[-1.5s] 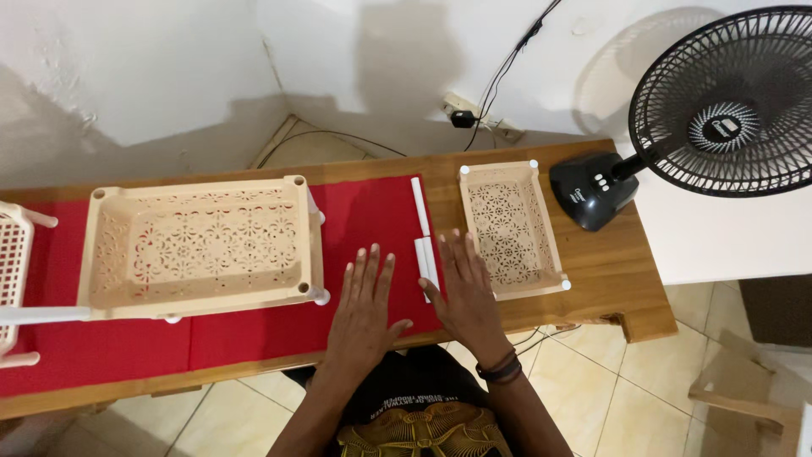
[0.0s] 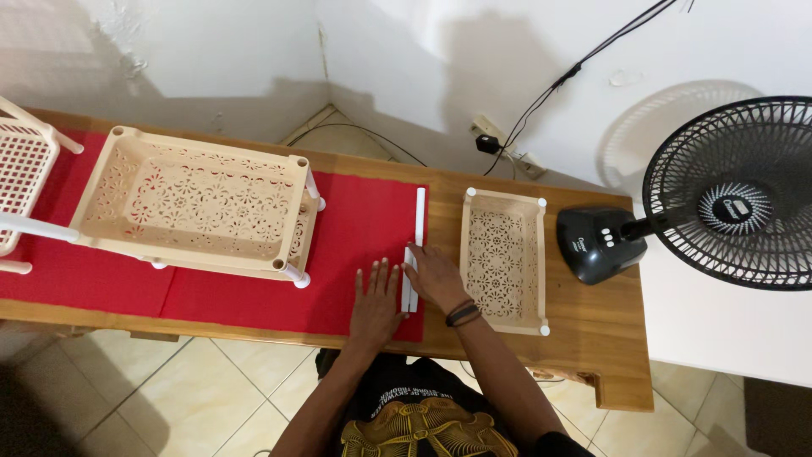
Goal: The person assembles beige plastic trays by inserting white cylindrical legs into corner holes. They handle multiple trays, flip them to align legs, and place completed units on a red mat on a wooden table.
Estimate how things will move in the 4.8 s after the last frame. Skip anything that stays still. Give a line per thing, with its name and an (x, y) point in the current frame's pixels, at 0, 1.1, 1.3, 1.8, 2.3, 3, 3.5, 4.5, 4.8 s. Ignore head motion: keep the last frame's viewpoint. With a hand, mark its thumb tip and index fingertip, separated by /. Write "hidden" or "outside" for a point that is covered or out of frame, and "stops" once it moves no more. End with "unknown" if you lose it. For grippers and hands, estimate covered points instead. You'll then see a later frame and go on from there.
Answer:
white cylindrical leg: (414, 282) (417, 268) (420, 271) (422, 277) (423, 280) (409, 272) (416, 269) (413, 263) (411, 262)
left hand: (408, 317)/(395, 266) (421, 310)/(416, 291) (414, 303)/(419, 305) (410, 308)/(426, 308) (417, 312)/(422, 313) (416, 309)/(398, 297) (400, 294)/(415, 301) (416, 235)/(426, 235) (410, 230)/(423, 233)
right hand: (404, 265)/(411, 243) (419, 253)/(419, 232) (427, 250)/(424, 226) (432, 252)/(411, 241) (429, 255)/(417, 236) (411, 268)/(424, 231) (421, 260)/(427, 231) (411, 299)/(411, 284) (414, 299)/(412, 284)

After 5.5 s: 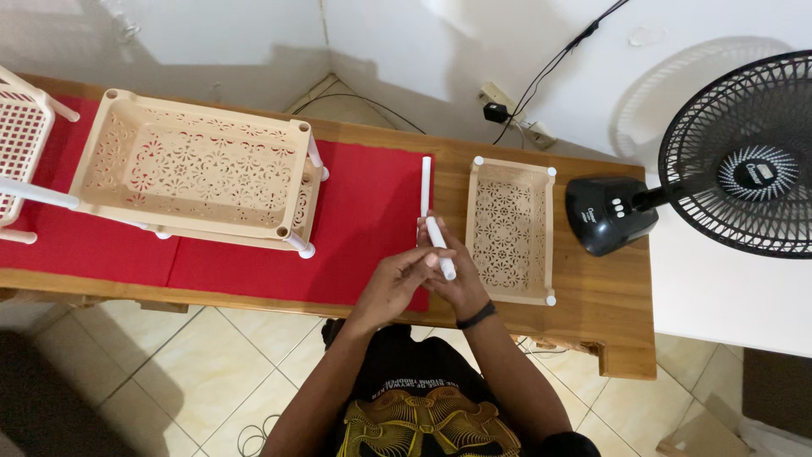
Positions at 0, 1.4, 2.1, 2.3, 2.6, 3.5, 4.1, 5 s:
white cylindrical leg: (440, 248) (417, 227) (427, 239) (423, 243) (411, 240) (421, 259) (369, 238) (299, 209)
left hand: (434, 262)/(450, 253) (416, 230)/(415, 214) (427, 211)/(436, 220) (419, 215)/(435, 222) (393, 215)/(409, 209) (404, 278)/(412, 248) (356, 257)/(369, 241) (282, 231)/(303, 233)
right hand: (443, 222)/(428, 221) (431, 236)/(418, 234) (433, 264)/(417, 262) (431, 268)/(417, 266) (431, 269)/(422, 268) (444, 223)/(430, 218) (384, 195)/(366, 209) (318, 161)/(304, 173)

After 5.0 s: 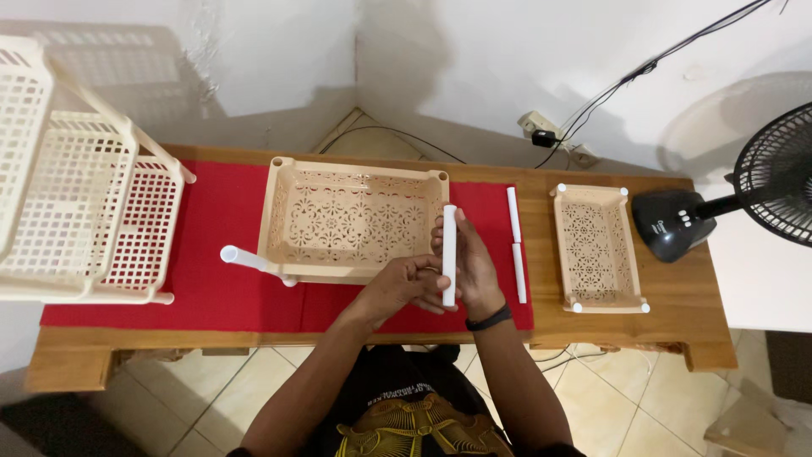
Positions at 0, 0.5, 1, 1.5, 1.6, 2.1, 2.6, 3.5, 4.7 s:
white cylindrical leg: (449, 255) (459, 239) (457, 245) (453, 253) (453, 255) (456, 256) (451, 266) (455, 262) hidden
left hand: (446, 278)/(451, 276) (454, 268)/(454, 246) (446, 266)/(444, 246) (445, 270)/(442, 249) (446, 270)/(444, 249) (438, 274)/(440, 257) (437, 278)/(437, 260) (444, 283)/(440, 262) (465, 257)/(478, 224)
right hand: (460, 211)/(441, 221) (475, 206)/(462, 193) (477, 234)/(466, 223) (468, 249)/(460, 237) (473, 252)/(461, 241) (475, 250)/(469, 250) (469, 241)/(473, 275) (446, 268)/(465, 237) (443, 274)/(450, 246)

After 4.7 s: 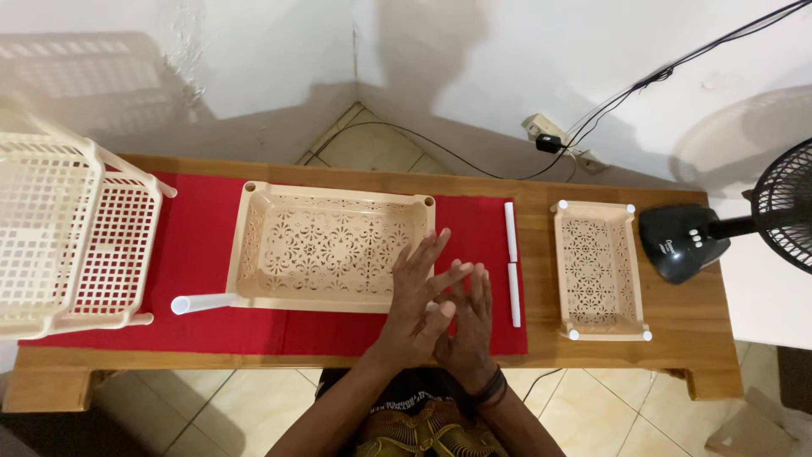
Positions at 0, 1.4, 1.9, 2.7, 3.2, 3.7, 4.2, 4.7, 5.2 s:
left hand: (452, 302)/(467, 265) (435, 281)/(451, 261) (429, 307)/(427, 292) (424, 306)/(417, 293) (405, 322)/(396, 297) (272, 321)/(210, 301) (251, 279)/(242, 275) (252, 285)/(255, 265) (264, 283)/(263, 265)
right hand: (433, 307)/(441, 278) (447, 301)/(443, 281) (449, 272)/(452, 310) (437, 272)/(454, 310) (484, 250)/(438, 263) (412, 332)/(453, 276) (411, 289)/(430, 255) (418, 290)/(428, 257) (420, 286)/(438, 250)

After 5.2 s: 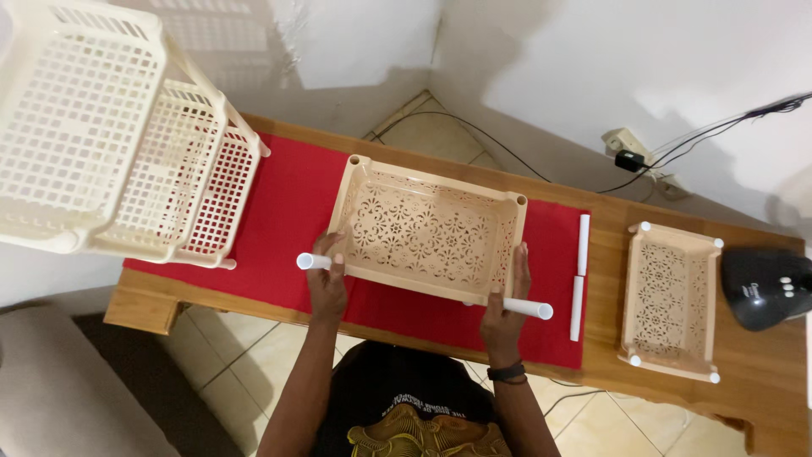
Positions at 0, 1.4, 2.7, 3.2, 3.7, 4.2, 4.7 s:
left hand: (341, 254)/(340, 237) (341, 283)/(315, 196) (316, 308)/(285, 260) (391, 315)/(396, 279) (377, 287)/(399, 271) (363, 274)/(386, 263) (335, 237)/(367, 227)
right hand: (498, 282)/(520, 249) (464, 312)/(498, 246) (525, 291)/(541, 238) (475, 235)/(479, 188) (487, 205)/(477, 179) (493, 224)/(490, 200) (479, 281)/(493, 254)

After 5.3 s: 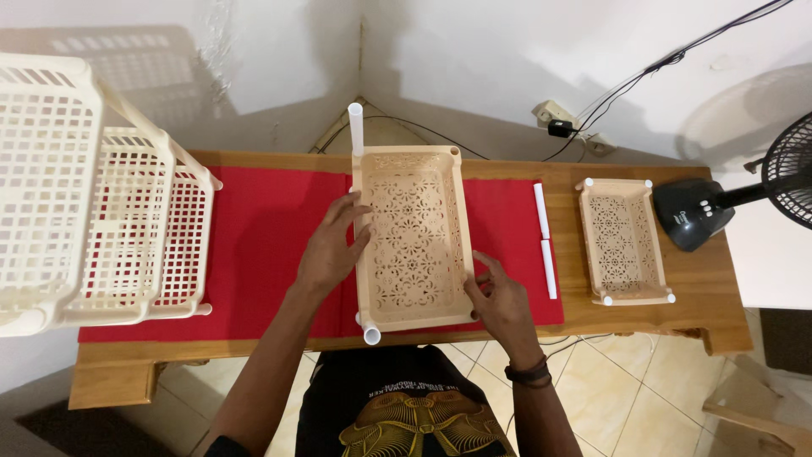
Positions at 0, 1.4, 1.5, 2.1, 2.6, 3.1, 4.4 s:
left hand: (371, 229)/(369, 208) (365, 225)/(345, 184) (365, 225)/(345, 184) (369, 229)/(342, 188) (372, 252)/(350, 209) (368, 253)/(350, 215) (372, 333)/(348, 300)
right hand: (464, 280)/(475, 255) (446, 229)/(463, 186) (444, 230)/(461, 184) (432, 226)/(463, 185) (422, 263)/(455, 215) (428, 261)/(454, 218) (417, 175)/(407, 146)

